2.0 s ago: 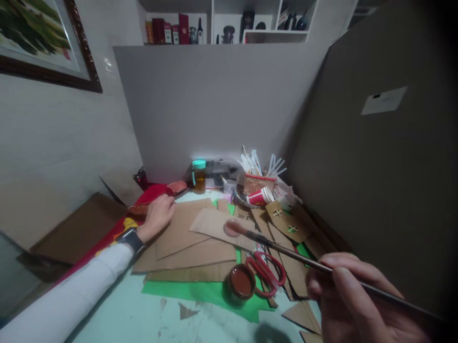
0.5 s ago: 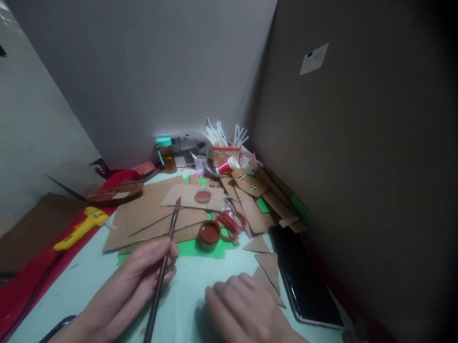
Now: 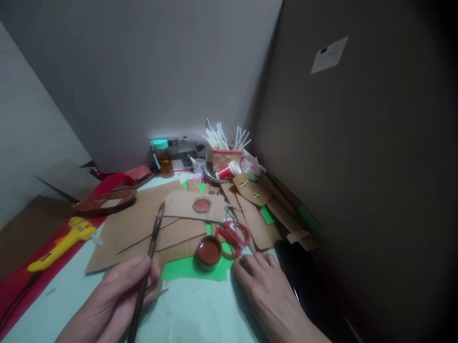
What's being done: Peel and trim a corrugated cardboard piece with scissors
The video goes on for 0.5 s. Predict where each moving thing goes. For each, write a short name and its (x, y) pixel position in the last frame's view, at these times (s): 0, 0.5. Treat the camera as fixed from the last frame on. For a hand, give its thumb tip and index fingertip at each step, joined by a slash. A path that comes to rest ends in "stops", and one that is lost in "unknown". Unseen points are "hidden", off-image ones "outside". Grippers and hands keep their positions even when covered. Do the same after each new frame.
left hand: (158, 261)/(155, 268) (160, 263)/(158, 280)
right hand: (246, 273)/(236, 269) (247, 248)/(238, 238)

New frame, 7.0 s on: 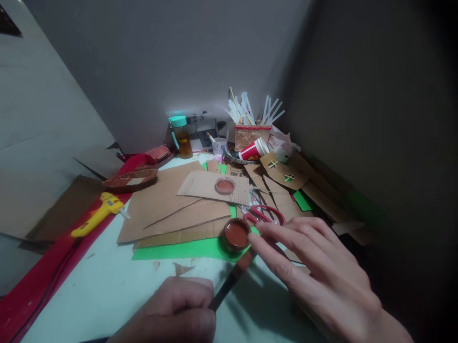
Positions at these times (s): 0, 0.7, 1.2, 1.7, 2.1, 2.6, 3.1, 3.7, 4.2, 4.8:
dark-handled paintbrush: (213, 307) (211, 309) (178, 269) (172, 244) (164, 232) (173, 247) (181, 263) (180, 260) (183, 260) (185, 243)
round paint-stained jar lid: (225, 186) (225, 186) (225, 186) (225, 186) (220, 185) (250, 191) (275, 222) (236, 231) stops
left hand: (221, 310)/(193, 341) (227, 309)/outside (189, 235)/(187, 262) (178, 214)/(179, 239) (170, 212)/(172, 237) (181, 219)/(183, 243) (192, 225)/(193, 248) (193, 227)/(193, 251) (192, 225)/(195, 245) (197, 227)/(201, 239)
right hand: (288, 264)/(253, 237) (274, 260)/(251, 243) (285, 217)/(285, 199) (260, 197)/(259, 192) (222, 190)/(225, 182) (249, 198)/(248, 181) (277, 237)/(267, 205) (248, 245)/(229, 224) (250, 249)/(240, 244) (242, 256)/(233, 232)

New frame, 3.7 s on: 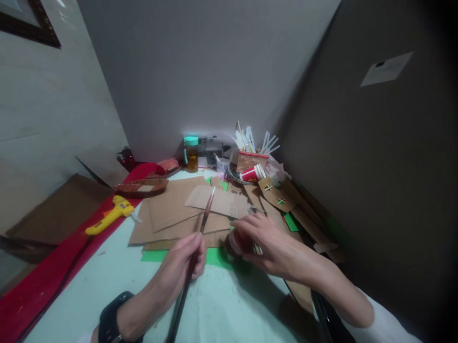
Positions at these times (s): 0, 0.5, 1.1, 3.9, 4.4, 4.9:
dark-handled paintbrush: (192, 260) (193, 261) (194, 247) hidden hidden (208, 195)
small jar of brown paint: (233, 248) (236, 246) (235, 248) (207, 169) stops
round paint-stained jar lid: (240, 239) (239, 239) (238, 241) (207, 164) stops
left hand: (204, 234)/(203, 253) (202, 232)/(204, 249) (205, 235)/(208, 245) unknown
right hand: (247, 253)/(232, 234) (249, 257)/(241, 251) (241, 264)/(235, 242) (192, 197)/(196, 197) unknown

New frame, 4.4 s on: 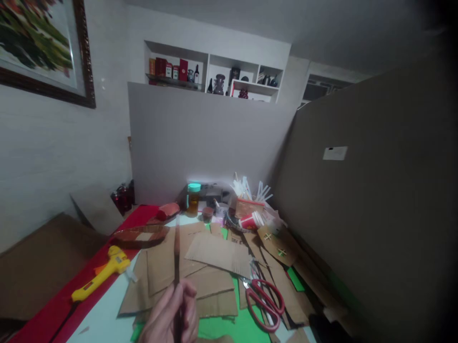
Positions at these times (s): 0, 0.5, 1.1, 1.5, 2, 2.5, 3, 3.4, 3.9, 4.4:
dark-handled paintbrush: hidden (230, 242) (236, 183) (236, 182) (241, 177) (246, 172) (242, 173) (247, 172) (247, 173) (250, 175)

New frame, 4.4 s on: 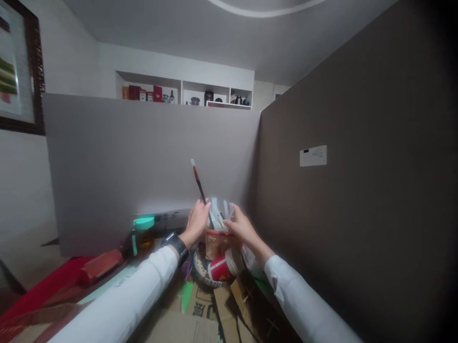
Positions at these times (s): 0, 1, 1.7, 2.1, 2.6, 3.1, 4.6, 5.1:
dark-handled paintbrush: (204, 200) (207, 213) (208, 217) (220, 218) (220, 218) (239, 218) (240, 215) (246, 217)
bunch of white glue sticks: (220, 212) (216, 213) (216, 215) (222, 215) (224, 215) (226, 210) (226, 212) (230, 213)
left hand: (213, 204)/(210, 199) (214, 212)/(211, 203) (211, 222)/(208, 217) (217, 219)/(214, 214) (224, 218)/(221, 212) (235, 221)/(235, 217) (227, 221)/(225, 216) (229, 217)/(226, 212)

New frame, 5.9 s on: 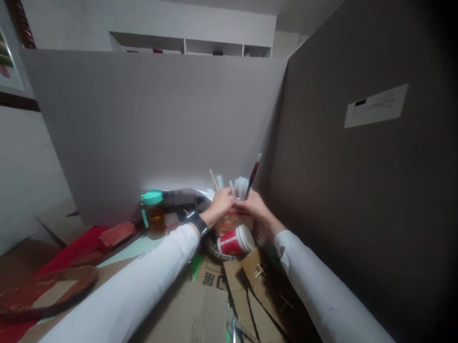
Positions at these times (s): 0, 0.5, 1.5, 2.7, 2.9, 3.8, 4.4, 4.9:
dark-handled paintbrush: (248, 192) (257, 192) (264, 194) (258, 188) (259, 188) (223, 189) (221, 189) (219, 187)
bunch of white glue sticks: (239, 188) (248, 189) (251, 190) (246, 190) (245, 189) (230, 190) stops
left hand: (240, 194)/(238, 191) (214, 184)/(212, 180) (238, 197)/(237, 193) (238, 205)/(237, 199) (236, 202)/(235, 196) (229, 195)/(228, 191) stops
right hand: (233, 193)/(233, 192) (241, 191)/(242, 189) (243, 193)/(242, 191) (243, 191)/(244, 192) (245, 198)/(248, 198) (234, 196)/(234, 192) (239, 207)/(239, 206) (240, 211)/(242, 209)

